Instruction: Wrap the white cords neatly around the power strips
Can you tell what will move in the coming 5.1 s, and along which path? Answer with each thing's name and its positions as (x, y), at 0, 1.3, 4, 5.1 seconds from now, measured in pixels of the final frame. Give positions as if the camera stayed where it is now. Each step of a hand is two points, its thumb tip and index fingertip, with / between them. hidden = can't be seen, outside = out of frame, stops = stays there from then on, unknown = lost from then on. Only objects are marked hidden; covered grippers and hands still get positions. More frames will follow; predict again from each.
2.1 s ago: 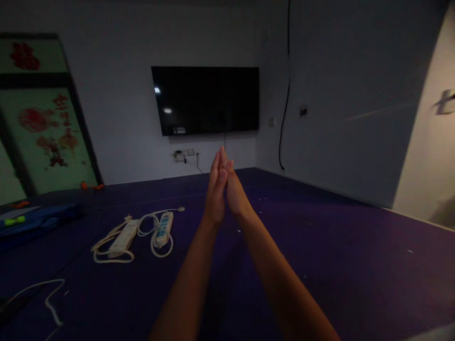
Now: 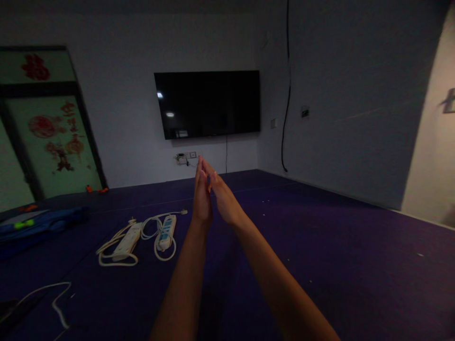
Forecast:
white power strip with blue sockets and cord: (167, 231) (167, 231) (180, 223) (226, 242)
left hand: (200, 170)/(203, 155) (215, 171)/(228, 159) (179, 219)/(176, 218) (208, 251)/(221, 231)
right hand: (213, 173)/(200, 159) (232, 165)/(223, 152) (263, 174)/(261, 175) (220, 220)/(219, 222)

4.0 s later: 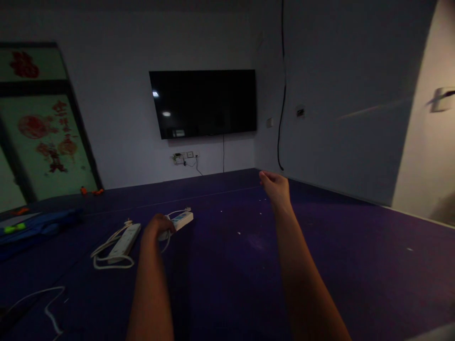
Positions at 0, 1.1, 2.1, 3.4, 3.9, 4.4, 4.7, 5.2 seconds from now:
white power strip with blue sockets and cord: (176, 224) (223, 242) (211, 245) (205, 246) (205, 247) (212, 257) (212, 257) (211, 253)
left hand: (175, 219)/(172, 218) (204, 251)/(217, 230) (209, 244)/(206, 234) (198, 205)/(203, 201) (203, 206)/(208, 199) (200, 202)/(200, 196) (204, 207)/(204, 203) (197, 216)/(196, 218)
right hand: (258, 173)/(256, 174) (217, 220)/(215, 221) (219, 220)/(212, 209) (215, 214)/(208, 203) (209, 216)/(208, 210) (212, 225)/(211, 204) (204, 219)/(197, 189) (200, 222)/(194, 215)

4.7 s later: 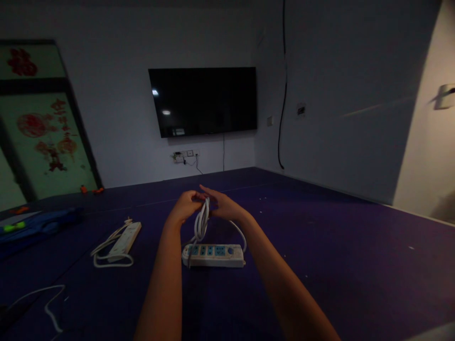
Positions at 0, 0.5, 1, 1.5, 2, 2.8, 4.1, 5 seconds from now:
white power strip with blue sockets and cord: (213, 255) (212, 251) (212, 251) (206, 251) (206, 250) (205, 250) (211, 246) (215, 244)
left hand: (205, 205)/(205, 201) (198, 214)/(197, 216) (204, 222)/(202, 209) (188, 214)/(195, 204) (191, 211)/(193, 201) (193, 207)/(195, 201) (190, 235)/(192, 222) (190, 253)/(199, 233)
right hand: (206, 218)/(198, 187) (201, 220)/(195, 213) (205, 213)/(204, 209) (214, 211)/(206, 206) (213, 214)/(213, 219) (223, 190)/(220, 193) (217, 198)/(218, 200) (232, 197)/(233, 199)

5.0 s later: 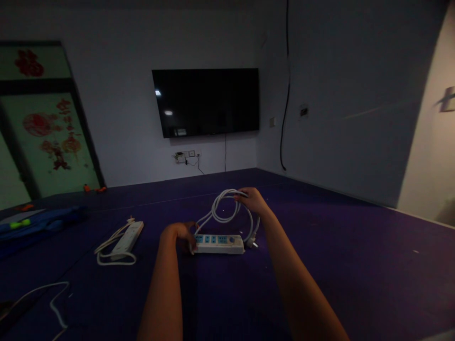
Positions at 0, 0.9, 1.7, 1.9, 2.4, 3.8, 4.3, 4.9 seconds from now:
left hand: (192, 252)/(201, 233) (188, 244)/(196, 233) (177, 200)/(178, 188) (181, 198)/(180, 186) (186, 195)/(183, 183) (202, 201)/(195, 200) (206, 198)/(198, 200) (209, 192)/(202, 196)
right hand: (234, 197)/(235, 200) (229, 200)/(232, 203) (227, 199)/(226, 191) (224, 195)/(224, 179) (225, 192)/(219, 189) (226, 186)/(222, 185) (233, 188)/(230, 183) (225, 188)/(221, 186)

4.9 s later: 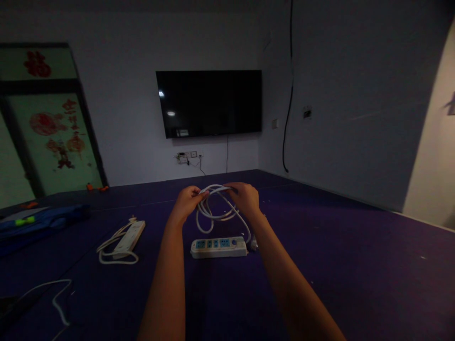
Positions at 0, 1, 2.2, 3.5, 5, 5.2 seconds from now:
left hand: (211, 193)/(203, 197) (207, 195)/(204, 195) (207, 191)/(204, 188) (180, 177)/(181, 181) (190, 184)/(186, 186) (191, 179)/(188, 179)
right hand: (227, 190)/(223, 187) (255, 187)/(251, 189) (228, 192)/(228, 200) (235, 180)/(234, 186) stops

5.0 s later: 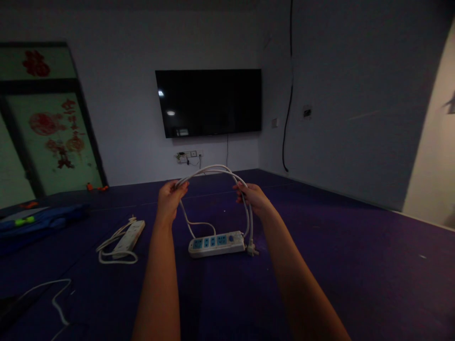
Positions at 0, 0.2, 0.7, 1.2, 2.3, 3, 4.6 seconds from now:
left hand: (189, 183)/(185, 186) (190, 178)/(188, 179) (172, 174)/(174, 178) (175, 173)/(169, 178) (195, 199)/(190, 195) (237, 249)/(236, 230) unknown
right hand: (234, 182)/(234, 189) (237, 181)/(236, 187) (233, 185)/(233, 191) (233, 187)/(232, 192) (234, 194)/(232, 196) (248, 186)/(242, 188) unknown

